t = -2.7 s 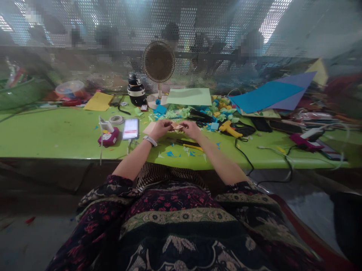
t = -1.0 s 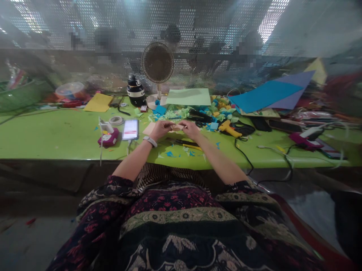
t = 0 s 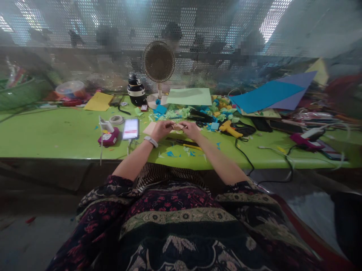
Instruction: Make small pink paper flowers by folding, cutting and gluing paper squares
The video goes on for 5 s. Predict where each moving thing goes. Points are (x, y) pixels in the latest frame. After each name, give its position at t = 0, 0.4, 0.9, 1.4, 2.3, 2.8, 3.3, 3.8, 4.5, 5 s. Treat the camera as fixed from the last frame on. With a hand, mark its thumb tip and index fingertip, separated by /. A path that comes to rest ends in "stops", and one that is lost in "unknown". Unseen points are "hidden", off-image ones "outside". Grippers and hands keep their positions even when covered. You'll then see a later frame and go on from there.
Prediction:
left hand: (174, 127)/(176, 126) (174, 128)/(176, 128) (173, 128)/(176, 128) (173, 127)/(176, 128) (174, 128)/(178, 128) (174, 130)/(176, 123) (172, 126)/(175, 117) (173, 125)/(173, 127) (173, 123)/(172, 126) (175, 123)/(173, 124)
right hand: (178, 125)/(176, 127) (179, 125)/(176, 126) (178, 126)/(174, 127) (179, 126)/(177, 128) (179, 127)/(175, 130) (180, 129)/(178, 115) (179, 126)/(178, 115) (181, 126)/(179, 127) (179, 124)/(180, 126) (180, 123)/(181, 124)

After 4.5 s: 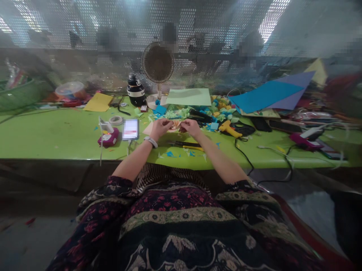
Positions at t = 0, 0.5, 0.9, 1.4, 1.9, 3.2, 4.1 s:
left hand: (172, 123)/(171, 126) (174, 123)/(173, 124) (173, 125)/(175, 125) (177, 127)/(179, 123) (178, 132)/(182, 123) (179, 125)/(179, 124) (179, 127)/(176, 129)

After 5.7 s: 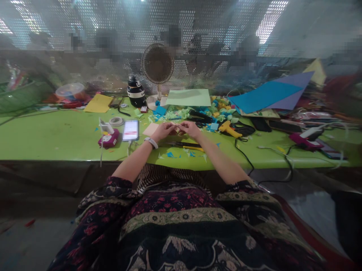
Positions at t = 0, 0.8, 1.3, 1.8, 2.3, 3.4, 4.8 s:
left hand: (179, 126)/(175, 131) (179, 126)/(174, 130) (178, 127)/(173, 130) (179, 131)/(178, 123) (179, 130)/(178, 125) (174, 128)/(175, 129) (174, 126)/(174, 127)

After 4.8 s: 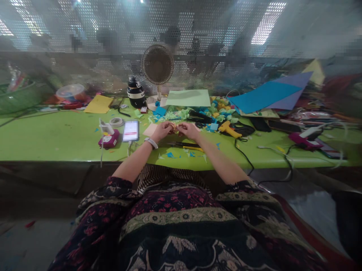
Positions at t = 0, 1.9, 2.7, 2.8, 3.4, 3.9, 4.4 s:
pink paper square: (150, 130) hidden (156, 128) (157, 129) (159, 133) (160, 135) (171, 123)
right hand: (174, 128)/(176, 129) (186, 116)/(189, 120) (183, 119)/(186, 123) (183, 120)/(186, 123) (181, 121)/(183, 122) (165, 139)/(163, 137) (175, 128)/(171, 124)

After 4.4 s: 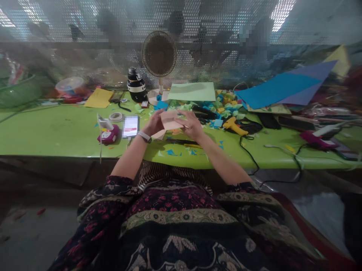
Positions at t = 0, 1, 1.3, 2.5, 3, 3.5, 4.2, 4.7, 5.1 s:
pink paper square: (172, 120) (175, 122) (175, 122) (175, 122) (179, 121) (179, 122) (179, 123) (184, 117) (178, 123)
left hand: (166, 106)/(175, 117) (178, 126)/(180, 123) (178, 124)/(180, 123) (177, 123)/(179, 123) (177, 122)/(179, 122) (178, 123)/(179, 123) (181, 130)/(180, 129) (181, 134)/(179, 134) (181, 130)/(180, 128)
right hand: (177, 124)/(172, 120) (176, 119)/(183, 123) (176, 119)/(184, 123) (177, 120)/(183, 123) (183, 115)/(184, 117) (181, 116)/(182, 120) (180, 118)/(181, 123) (190, 111)/(190, 116) (181, 117)/(182, 122)

